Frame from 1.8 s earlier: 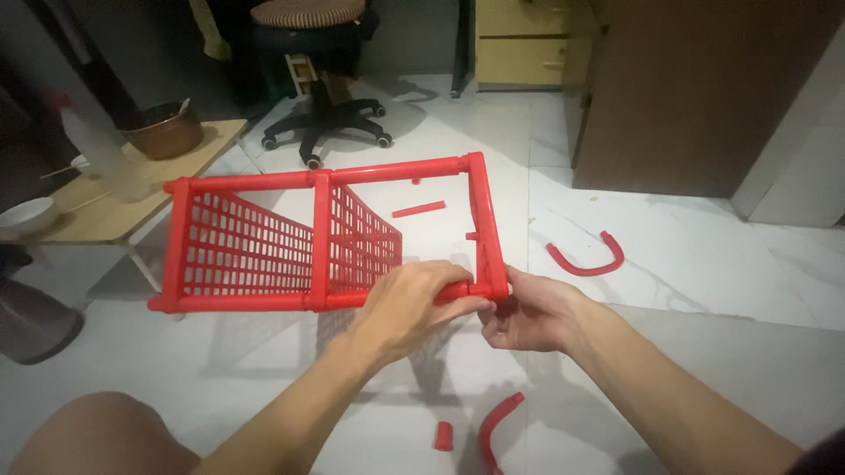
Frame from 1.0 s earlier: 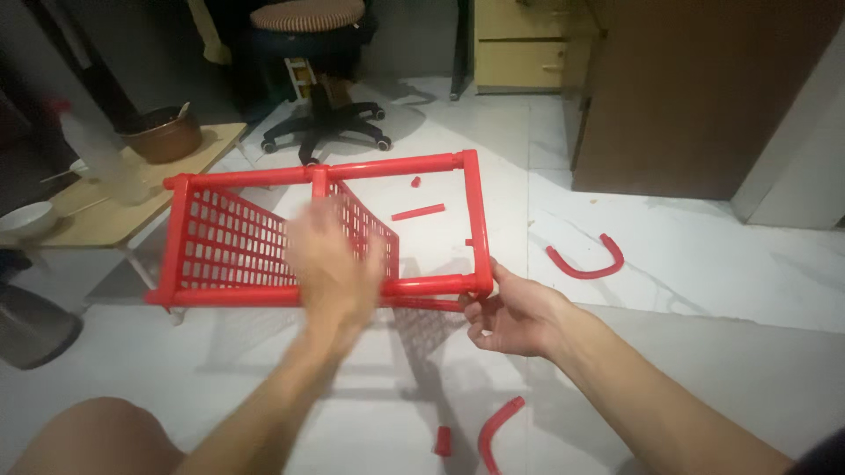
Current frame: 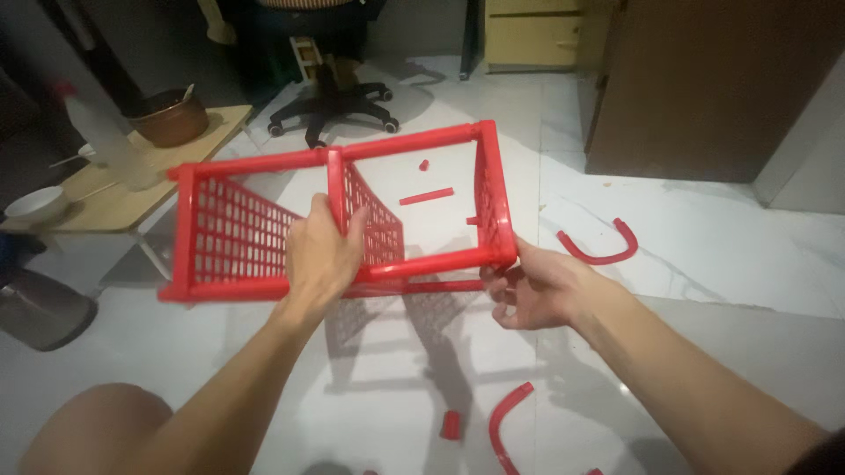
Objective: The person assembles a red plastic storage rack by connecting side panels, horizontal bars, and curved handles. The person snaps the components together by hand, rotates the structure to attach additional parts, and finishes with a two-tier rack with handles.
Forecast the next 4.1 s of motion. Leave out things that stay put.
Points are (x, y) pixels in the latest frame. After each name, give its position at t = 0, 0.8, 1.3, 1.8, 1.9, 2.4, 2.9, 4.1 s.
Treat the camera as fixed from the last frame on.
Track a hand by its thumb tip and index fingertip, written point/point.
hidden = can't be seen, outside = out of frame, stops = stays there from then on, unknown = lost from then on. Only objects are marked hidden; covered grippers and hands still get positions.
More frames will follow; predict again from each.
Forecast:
red plastic storage rack: (341, 222) (358, 275) (361, 286) (380, 293) (380, 299) (354, 286) (319, 221) (306, 219)
red U-shaped handle: (495, 425) (495, 425) (495, 425) outside (513, 474) (563, 391) (624, 226) (622, 218)
left hand: (361, 210)/(334, 213) (361, 238)/(359, 247) (361, 272)/(365, 282) (379, 331)/(382, 343) (378, 336)/(378, 344) (350, 283)/(331, 282) (325, 173)/(304, 185) (365, 190)/(313, 121)
right hand: (498, 226)/(494, 257) (507, 283)/(506, 292) (522, 379)/(516, 387) (506, 471)/(496, 457) outside/(509, 472) (539, 361)/(549, 353) (595, 160)/(577, 170) (576, 145)/(585, 170)

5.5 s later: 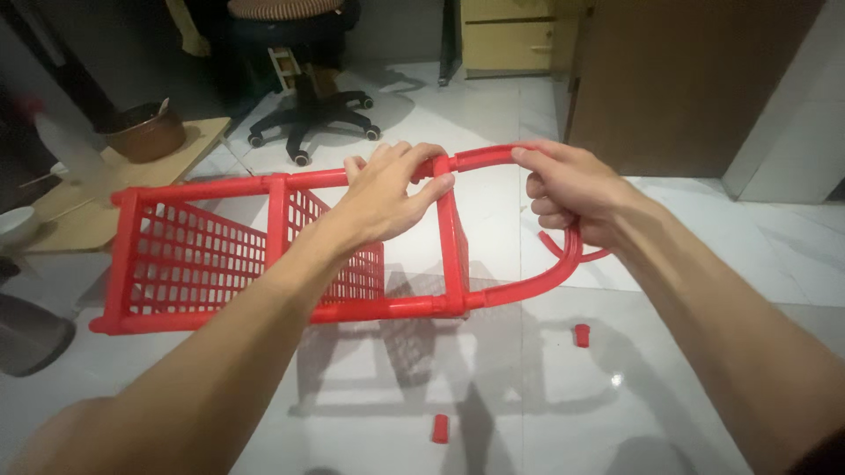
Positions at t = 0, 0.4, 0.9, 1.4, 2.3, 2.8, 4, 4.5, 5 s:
red plastic storage rack: (291, 251) (290, 249) (292, 266) (288, 266) (280, 243) (282, 243) (285, 241) (286, 243) (302, 314)
red U-shaped handle: (573, 227) (569, 227) (569, 233) (567, 234) (546, 206) (545, 207) (547, 209) (545, 206) (551, 270)
left hand: (449, 186)/(442, 161) (449, 187)/(438, 163) (481, 337)/(435, 295) (480, 319)/(450, 311) (470, 300)/(429, 306) (469, 297)/(419, 298) (476, 293)/(435, 301) (478, 298)/(431, 294) (483, 355)/(451, 354)
right hand: (521, 151)/(507, 157) (516, 157)/(501, 166) (516, 164)/(504, 172) (514, 166)/(513, 185) (535, 164)/(523, 189) (535, 167)/(523, 191) (542, 170)/(528, 193) (538, 172)/(523, 195) (528, 181)/(519, 201)

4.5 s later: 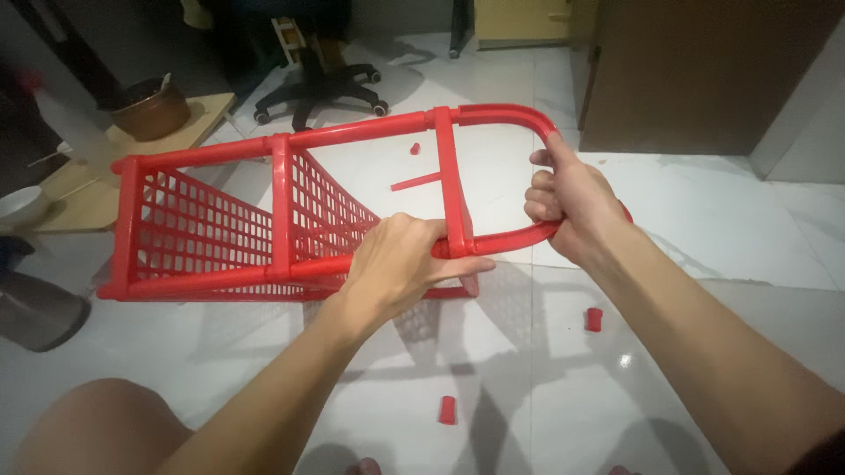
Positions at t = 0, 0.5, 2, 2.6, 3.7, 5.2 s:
red plastic storage rack: (293, 214) (312, 286) (380, 279) (381, 282) (367, 288) (356, 271)
red U-shaped handle: (561, 174) (566, 241) (609, 267) (614, 278) (601, 288) (584, 274)
left hand: (491, 269)/(442, 265) (495, 327)/(463, 326) (389, 256)/(385, 261) (515, 321)/(494, 288) (488, 308)/(483, 303) (488, 241)/(455, 250)
right hand: (555, 137)/(538, 163) (544, 147)/(533, 169) (505, 256)/(514, 233) (504, 268)/(517, 244) (515, 273)/(510, 275) (507, 228)/(490, 225)

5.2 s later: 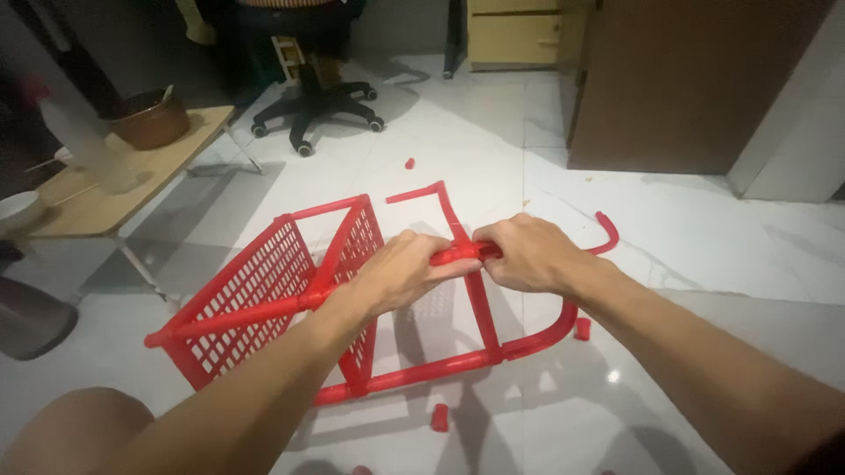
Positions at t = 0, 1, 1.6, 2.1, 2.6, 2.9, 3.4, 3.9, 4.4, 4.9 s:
red plastic storage rack: (346, 297) (374, 297) (389, 314) (333, 231) (329, 248) (365, 249) (408, 234) (415, 246) (418, 238) (436, 226)
red U-shaped handle: (570, 301) (577, 302) (604, 238) (546, 249) (527, 318) (558, 328) (577, 320) (562, 307) (549, 293) hidden
small red foot cap: (440, 417) (440, 417) (440, 417) (440, 417) (440, 417) (440, 417) (440, 417) (440, 417) (450, 428) (397, 371)
left hand: (478, 269)/(445, 275) (466, 253)/(464, 259) (369, 270)/(369, 267) (346, 233)/(335, 228) (352, 277)/(344, 269) (387, 285)/(378, 275) (428, 294)/(418, 283) (444, 337)/(418, 329) (449, 446)/(446, 430) (417, 385)/(410, 375)
right hand: (496, 255)/(479, 251) (484, 257)/(500, 244) (505, 263)/(508, 247) (512, 260)/(512, 240) (513, 322)/(507, 307) (502, 341)/(501, 330) (525, 341)/(522, 321) (508, 289)/(510, 275) (409, 284)/(433, 250) (460, 235)/(466, 236)

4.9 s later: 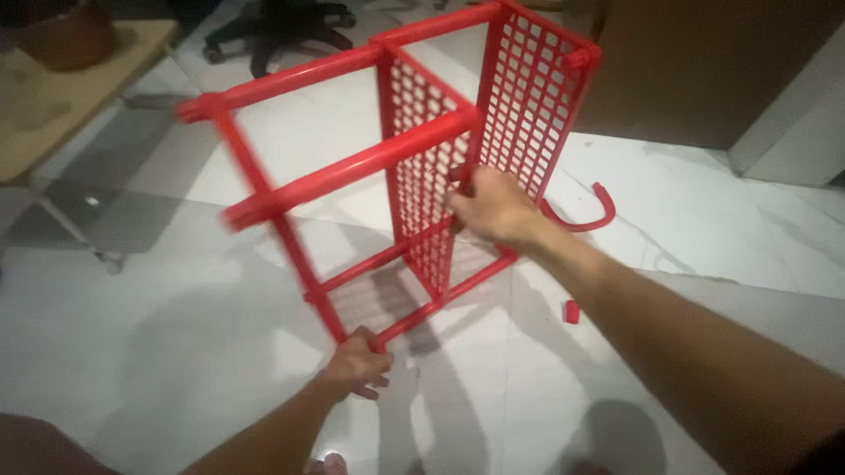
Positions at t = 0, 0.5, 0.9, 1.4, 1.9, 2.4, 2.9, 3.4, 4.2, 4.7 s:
red plastic storage rack: (422, 185) (416, 174) (400, 184) (403, 199) (415, 172) (413, 171) (410, 169) (411, 165) (422, 169) (436, 164)
small red foot cap: (375, 348) (306, 337) (173, 261) (5, 288) (1, 199) (95, 182) (138, 186) (147, 179) (189, 193) (217, 202)
left hand: (394, 359)/(387, 348) (330, 324)/(318, 327) (248, 233)/(256, 228) (207, 223)/(213, 196) (242, 163)/(250, 160) (272, 149)/(276, 158) (278, 145)/(286, 188) (282, 144)/(299, 180) (299, 135)/(262, 87) (427, 148)/(407, 90)
right hand: (450, 197)/(456, 198) (470, 161)/(485, 147) (418, 89)/(402, 52) (280, 228)/(297, 186) (301, 167)/(318, 129) (306, 162)/(320, 124) (313, 167)/(317, 139) (316, 158)/(318, 138) (355, 158)/(346, 118) (504, 161)/(492, 149)

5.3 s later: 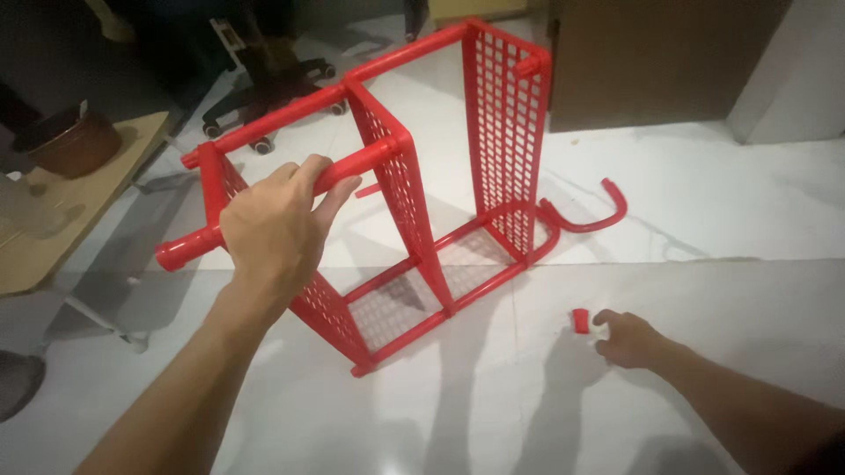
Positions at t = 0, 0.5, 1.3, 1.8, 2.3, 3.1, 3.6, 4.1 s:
red plastic storage rack: (396, 198) (395, 195) (398, 199) (383, 209) (394, 216) (322, 247) (311, 238) (305, 239)
red U-shaped handle: (553, 224) (510, 194) (490, 179) (507, 189) (531, 196) (545, 295) (529, 295) (540, 310)
red U-shaped handle: (590, 227) (590, 227) (590, 227) (599, 261) (617, 259) (744, 183) (686, 68) hidden
small red foot cap: (174, 255) (235, 278) (257, 320) (163, 361) (130, 345) outside outside outside
left hand: (353, 184)/(323, 173) (383, 158)/(353, 172) (282, 199)/(291, 235) (251, 224)/(233, 263) (396, 89)/(336, 91) (302, 192)/(265, 119) (463, 125)/(435, 109) (449, 145)/(430, 137)
right hand: (598, 344)/(595, 320) (544, 403)/(535, 380) (567, 279)/(567, 251) (588, 295)/(592, 261) (547, 271)/(556, 265) (577, 148)/(554, 163) (514, 125)/(515, 142) (495, 142)/(499, 144)

